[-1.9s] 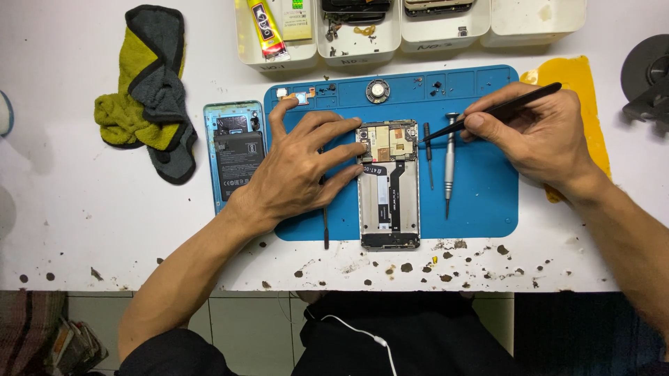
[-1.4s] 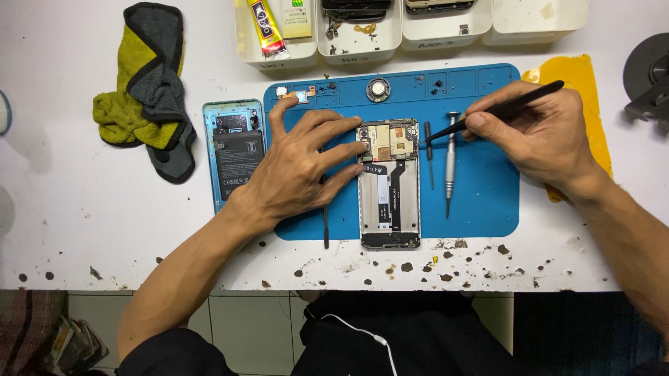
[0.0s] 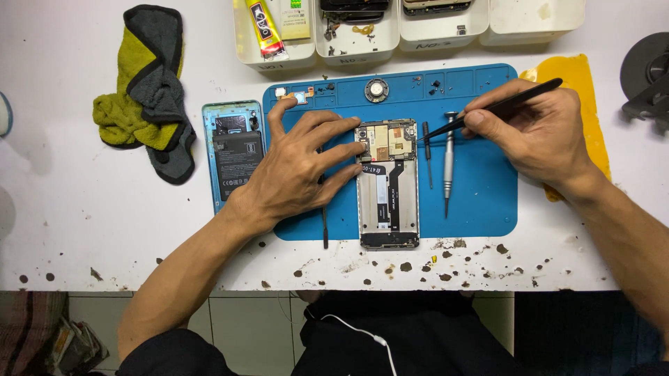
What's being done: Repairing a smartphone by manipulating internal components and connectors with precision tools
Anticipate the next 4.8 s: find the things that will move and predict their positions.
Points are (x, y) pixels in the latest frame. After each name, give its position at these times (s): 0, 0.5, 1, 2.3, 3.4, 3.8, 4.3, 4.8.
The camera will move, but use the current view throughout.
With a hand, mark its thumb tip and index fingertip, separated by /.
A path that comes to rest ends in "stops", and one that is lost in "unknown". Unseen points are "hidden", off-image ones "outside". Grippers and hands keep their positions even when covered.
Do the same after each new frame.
black tweezers: (491, 110) (491, 109) (488, 111) (489, 107) (478, 118) (478, 119) (406, 134) (325, 175)
left hand: (363, 166)/(363, 149) (363, 165)/(361, 150) (363, 166)/(362, 149) (351, 204)/(350, 189) (310, 135)/(295, 134) (310, 133)/(293, 137) (344, 163)/(341, 158) (310, 139)/(317, 141)
right hand: (467, 116)/(468, 110) (468, 115)/(468, 108) (464, 118)/(464, 110) (465, 115)/(466, 110) (460, 137)/(465, 123) (463, 141)/(474, 97) (402, 170)/(412, 163) (324, 179)/(315, 168)

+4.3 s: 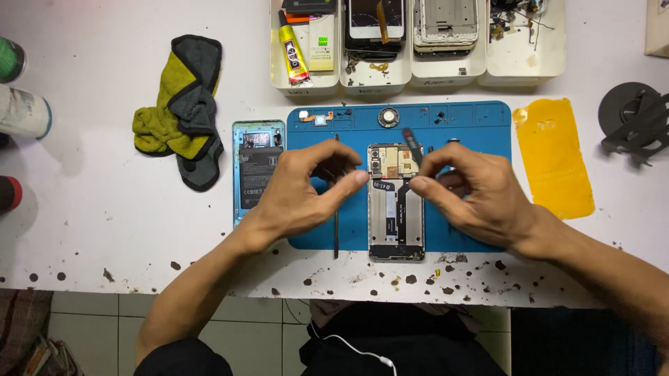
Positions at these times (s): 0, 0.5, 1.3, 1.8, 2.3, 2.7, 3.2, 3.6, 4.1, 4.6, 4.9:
black tweezers: (417, 155) (343, 188) (318, 187) stops
double-ended brass pry tool: (337, 217) (337, 217) (337, 217) (333, 208) (362, 203) (444, 146) (492, 100) (446, 120) (420, 113) (427, 98) (438, 101)
left hand: (365, 175)/(361, 171) (334, 154)/(339, 156) (320, 154)/(325, 136) (319, 152)/(322, 136) (322, 149)/(318, 136) (375, 283)/(387, 258) outside/(508, 364) (550, 324)/(528, 319) (367, 165)/(363, 155) (359, 174)/(357, 163) (359, 178)/(357, 168)
right hand: (414, 185)/(423, 179) (344, 190)/(337, 179) (353, 202)/(346, 211) (345, 213)/(337, 213) (364, 203)/(359, 202) (464, 133)/(452, 125) (485, 100)/(480, 91) (464, 88)/(457, 95) (406, 117)/(414, 100) (412, 119)/(404, 92) (426, 122)/(427, 93)

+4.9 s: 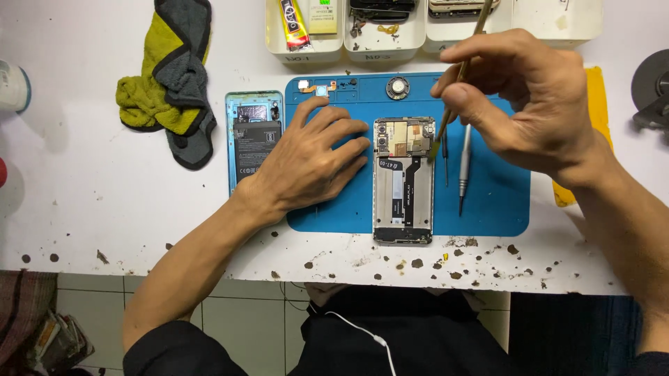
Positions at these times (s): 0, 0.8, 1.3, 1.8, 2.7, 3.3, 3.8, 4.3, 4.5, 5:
double-ended brass pry tool: (466, 60) (532, 60) (452, 64) (437, 70) (425, 69) (416, 71) (417, 72) (417, 71) (415, 70) (409, 71)
left hand: (364, 156)/(363, 145) (371, 161)/(371, 150) (371, 161)/(376, 152) (370, 165)/(377, 158) stops
right hand: (444, 91)/(447, 55) (497, 78)/(479, 70) (419, 103)/(433, 70) (398, 116)/(414, 93) (392, 117)/(406, 97) (390, 113)/(397, 92) (390, 112)/(399, 97) (391, 110)/(399, 94) (390, 112)/(397, 97) (388, 113)/(393, 96)

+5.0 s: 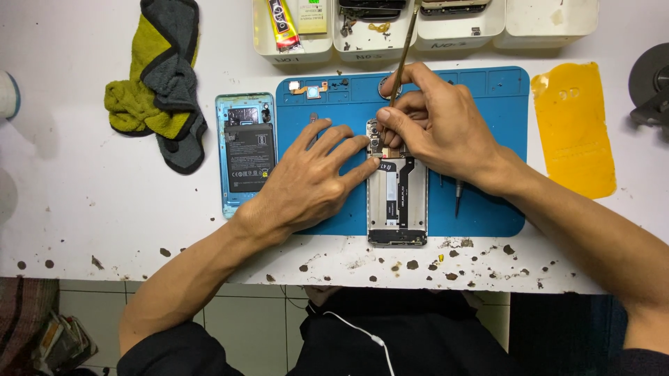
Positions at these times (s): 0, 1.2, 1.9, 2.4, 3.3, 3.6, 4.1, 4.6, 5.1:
double-ended brass pry tool: (400, 71) (405, 67) (553, 60) (546, 60) (542, 67) (541, 65) (533, 71) stops
left hand: (360, 163)/(374, 159) (361, 161)/(371, 159) (339, 139)/(361, 135) (371, 168)/(371, 150) (372, 171)/(373, 149) (372, 172)/(374, 149) (374, 176)/(375, 153) (374, 175)/(376, 164) (374, 175)/(376, 164)
right hand: (379, 115)/(385, 97) (379, 110)/(386, 94) (530, 69)/(532, 63) (517, 77)/(522, 72) (517, 82)/(517, 79) (510, 90)/(511, 83) (506, 91)/(506, 84) stops

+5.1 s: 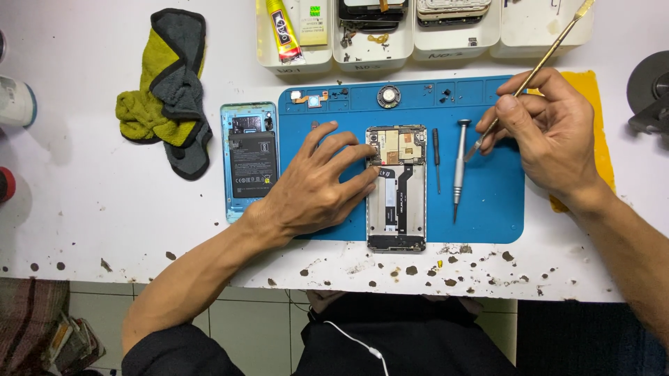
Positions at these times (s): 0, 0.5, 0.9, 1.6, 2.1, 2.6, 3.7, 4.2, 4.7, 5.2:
double-ended brass pry tool: (529, 78) (477, 160) (465, 171) (464, 168) (463, 170) (470, 170) (539, 100) (554, 88) (552, 88) (578, 68)
left hand: (374, 181)/(376, 170) (375, 179)/(373, 170) (376, 181)/(372, 171) (375, 181)/(371, 172) (373, 178)/(371, 171) (373, 179)/(371, 172) (363, 158)/(361, 154) (350, 139)/(348, 137) (344, 131)/(323, 145) (334, 121)/(326, 118)
right hand: (501, 100)/(500, 94) (434, 167)/(436, 158) (425, 174)/(425, 163) (423, 172)/(426, 161) (422, 172)/(423, 163) (430, 172)/(433, 163) (504, 102)/(504, 96) (515, 96)/(515, 88) (499, 105)/(512, 87) (516, 91)/(513, 76)

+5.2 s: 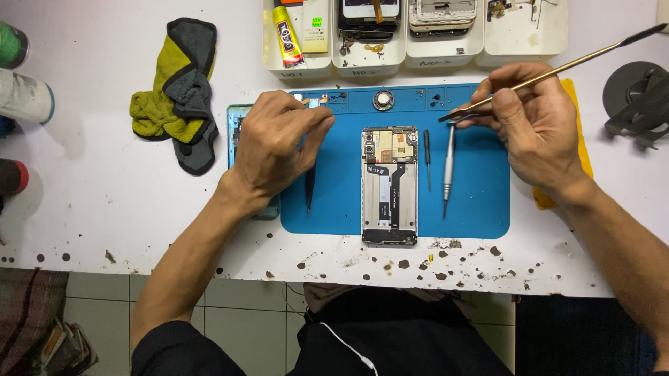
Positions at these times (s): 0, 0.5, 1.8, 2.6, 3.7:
double-ended brass pry tool: (550, 73) (513, 64) (498, 94) (496, 95) (484, 106)
left hand: (332, 119)/(325, 116) (390, 155)/(391, 142) (387, 160)/(396, 150) (378, 159)/(377, 155) (380, 158)/(386, 149)
right hand: (497, 93)/(494, 80) (458, 104)/(450, 62) (453, 107)/(461, 101) (448, 112)/(456, 109) (437, 129)/(444, 122)

